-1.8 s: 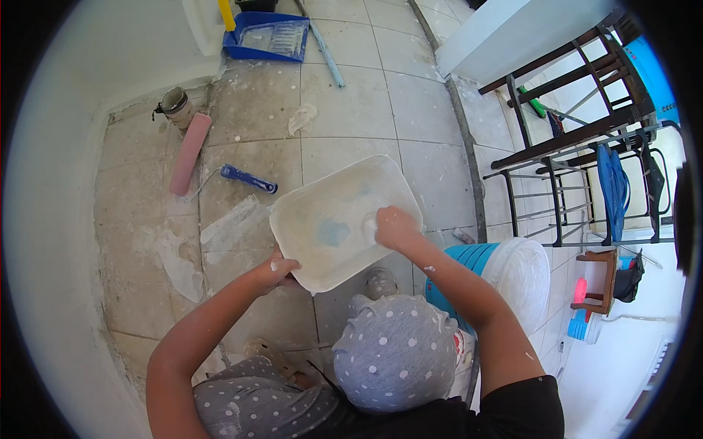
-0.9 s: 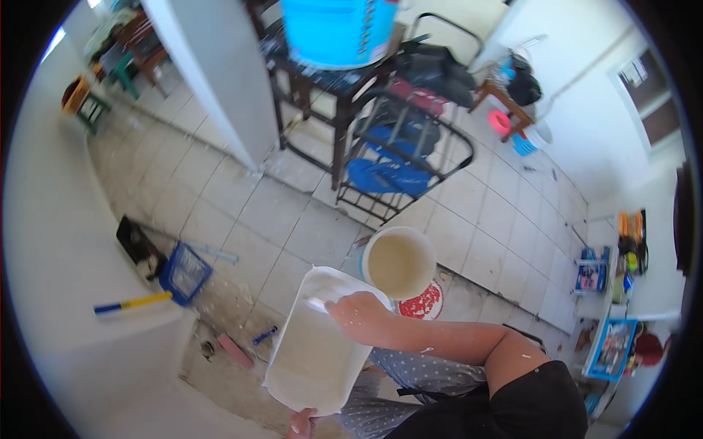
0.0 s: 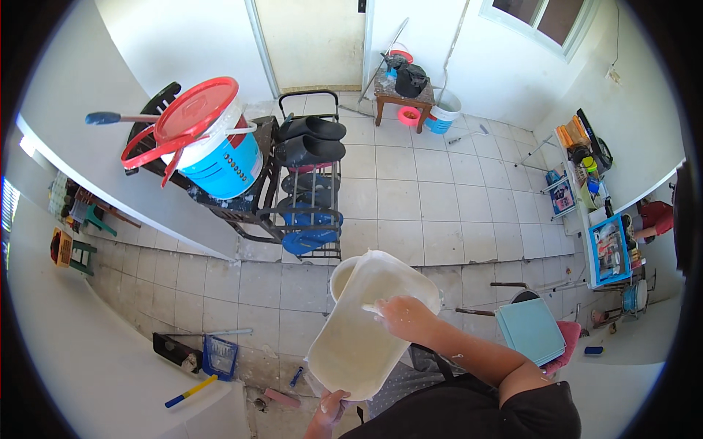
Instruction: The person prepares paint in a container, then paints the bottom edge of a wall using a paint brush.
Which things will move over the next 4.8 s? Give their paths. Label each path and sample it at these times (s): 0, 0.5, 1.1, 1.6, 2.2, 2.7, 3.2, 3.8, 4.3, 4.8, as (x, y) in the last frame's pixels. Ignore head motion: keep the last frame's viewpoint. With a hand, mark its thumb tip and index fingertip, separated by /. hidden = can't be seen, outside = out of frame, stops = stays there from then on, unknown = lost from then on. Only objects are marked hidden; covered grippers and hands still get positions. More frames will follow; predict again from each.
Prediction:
white rectangular paint tray: (368, 326) (413, 235) (423, 123) (414, 82) (409, 60) (407, 82) (408, 76) stops
paint-covered paint brush: (375, 309) (422, 209) (439, 110) (425, 78) (420, 66) (409, 69) (412, 72) (406, 71) (403, 66) (397, 66)
left hand: (346, 392)/(345, 372) (389, 288)/(381, 272) (404, 142)/(394, 138) (384, 85)/(380, 84) (384, 50)/(385, 54) (380, 69)/(382, 72) (383, 66)/(386, 68) stops
right hand: (381, 318)/(382, 311) (429, 206)/(432, 210) (447, 115)/(448, 117) (430, 80)/(430, 81) (420, 66)/(423, 69) (408, 69)/(411, 72) (411, 73)/(412, 75) (409, 71)/(409, 74) (405, 66)/(406, 68) (398, 65)/(398, 68)

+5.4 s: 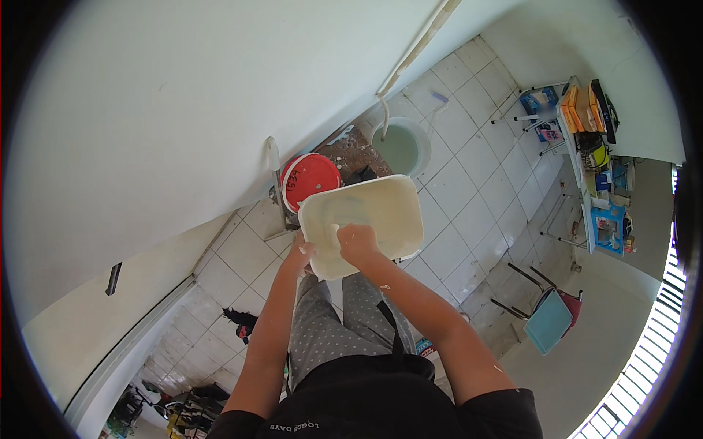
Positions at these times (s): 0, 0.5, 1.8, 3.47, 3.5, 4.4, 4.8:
paint-covered paint brush: (335, 233) (324, 208) (388, 193) (396, 217) (396, 218) (351, 212) (368, 232)
right hand: (346, 241)/(345, 240) (331, 223)/(328, 211) (390, 207)/(393, 203) (390, 233)/(389, 232) (389, 234)/(388, 233) (355, 230)/(356, 227) (374, 243)/(374, 241)

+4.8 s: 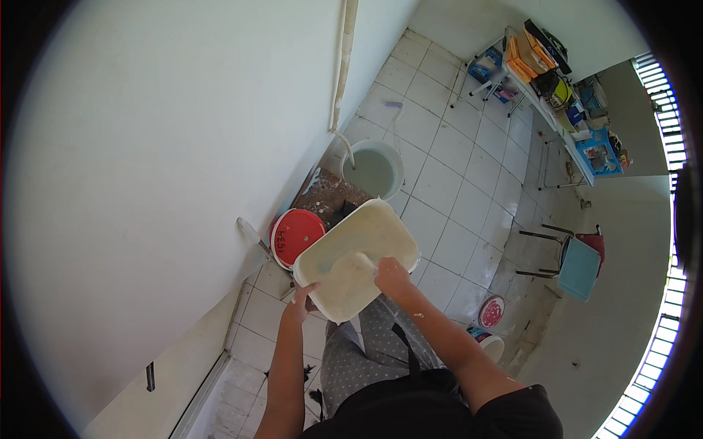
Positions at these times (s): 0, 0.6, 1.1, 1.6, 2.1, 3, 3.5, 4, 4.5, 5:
paint-covered paint brush: (367, 264) (353, 256) (357, 247) (378, 235) (334, 263) (351, 252) (351, 258) (359, 254) (393, 242) (418, 231)
left hand: (318, 285)/(313, 274) (325, 278)/(296, 261) (309, 287)/(294, 261) (308, 287)/(294, 261) (308, 286)/(286, 259) (326, 289)/(306, 273) (330, 288)/(311, 270) (321, 296)/(314, 282) (324, 294)/(313, 273) (324, 294)/(311, 272)
right hand: (376, 273)/(376, 270) (364, 257)/(365, 255) (362, 259)/(363, 259) (381, 248)/(382, 248) (346, 268)/(347, 267) (361, 259)/(365, 260) (355, 270)/(359, 272) (367, 254)/(377, 252) (409, 245)/(412, 246) (438, 228)/(442, 229)

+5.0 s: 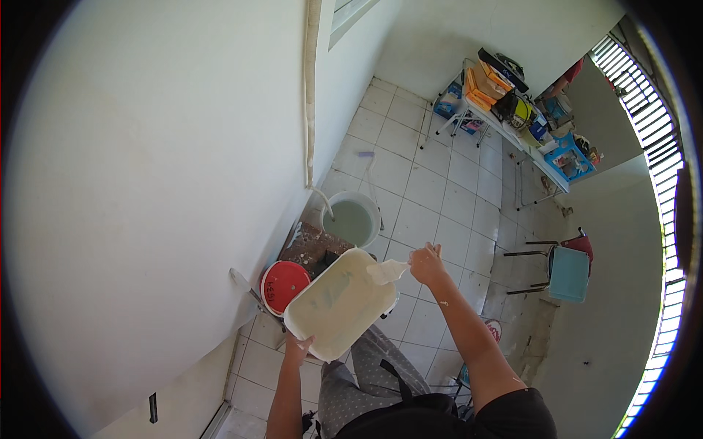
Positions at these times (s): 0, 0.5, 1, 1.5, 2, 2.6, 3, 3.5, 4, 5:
paint-covered paint brush: (392, 270) (395, 265) (397, 263) (391, 271) (397, 260) (403, 245) (398, 262) (401, 267) (414, 254) (405, 255)
right hand: (411, 264)/(414, 264) (406, 260)/(418, 255) (409, 259)/(421, 253) (408, 273)/(419, 267) (406, 256)/(426, 254) (415, 240)/(437, 246) (408, 258)/(429, 260) (412, 248)/(425, 255) (427, 250)/(443, 247) (421, 250)/(436, 248)

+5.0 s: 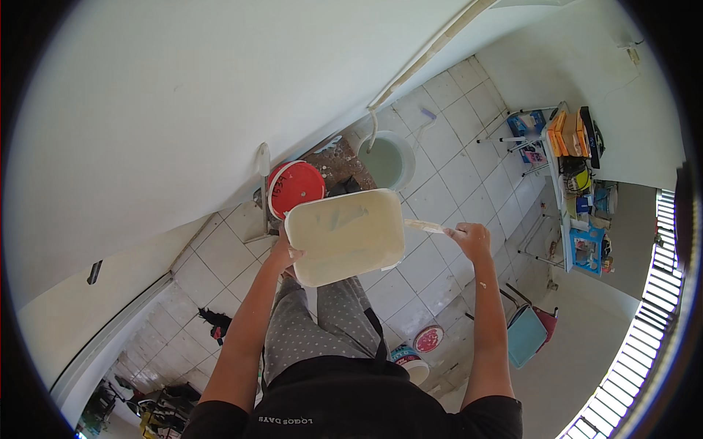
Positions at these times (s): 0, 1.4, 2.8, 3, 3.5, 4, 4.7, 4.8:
paint-covered paint brush: (429, 227) (441, 226) (393, 209) (392, 197) (397, 239) (396, 226) (389, 221) (387, 228)
right hand: (447, 232)/(459, 239) (451, 224)/(471, 237) (408, 213)/(409, 211) (409, 210)/(410, 208) (409, 252)/(408, 245) (400, 242)/(401, 231) (389, 235)/(390, 232) (387, 239)/(387, 237)

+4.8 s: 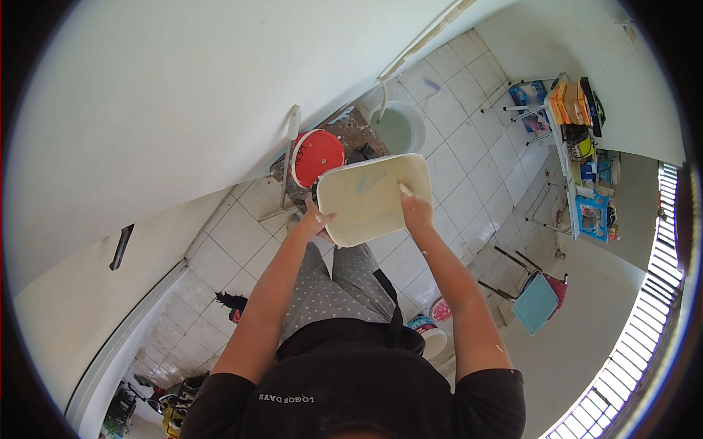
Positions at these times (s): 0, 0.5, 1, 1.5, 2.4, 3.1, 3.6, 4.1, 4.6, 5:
paint-covered paint brush: (406, 191) (409, 202) (392, 203) (370, 200) (380, 185) (338, 191) (344, 211) (373, 199) (355, 203) (359, 194)
left hand: (337, 214)/(308, 194) (340, 215)/(319, 187) (338, 214)/(322, 195) (329, 217)/(314, 200) (327, 220)/(314, 201) (335, 220)/(318, 200) (335, 213)/(316, 203) (337, 212)/(317, 202) stops
right hand: (407, 201)/(407, 199) (409, 213)/(409, 207) (394, 213)/(395, 207) (382, 205)/(382, 200) (383, 196)/(385, 193) (351, 195)/(350, 192) (364, 209)/(348, 206) (385, 206)/(381, 204) (367, 212)/(364, 209) (369, 207)/(367, 208)

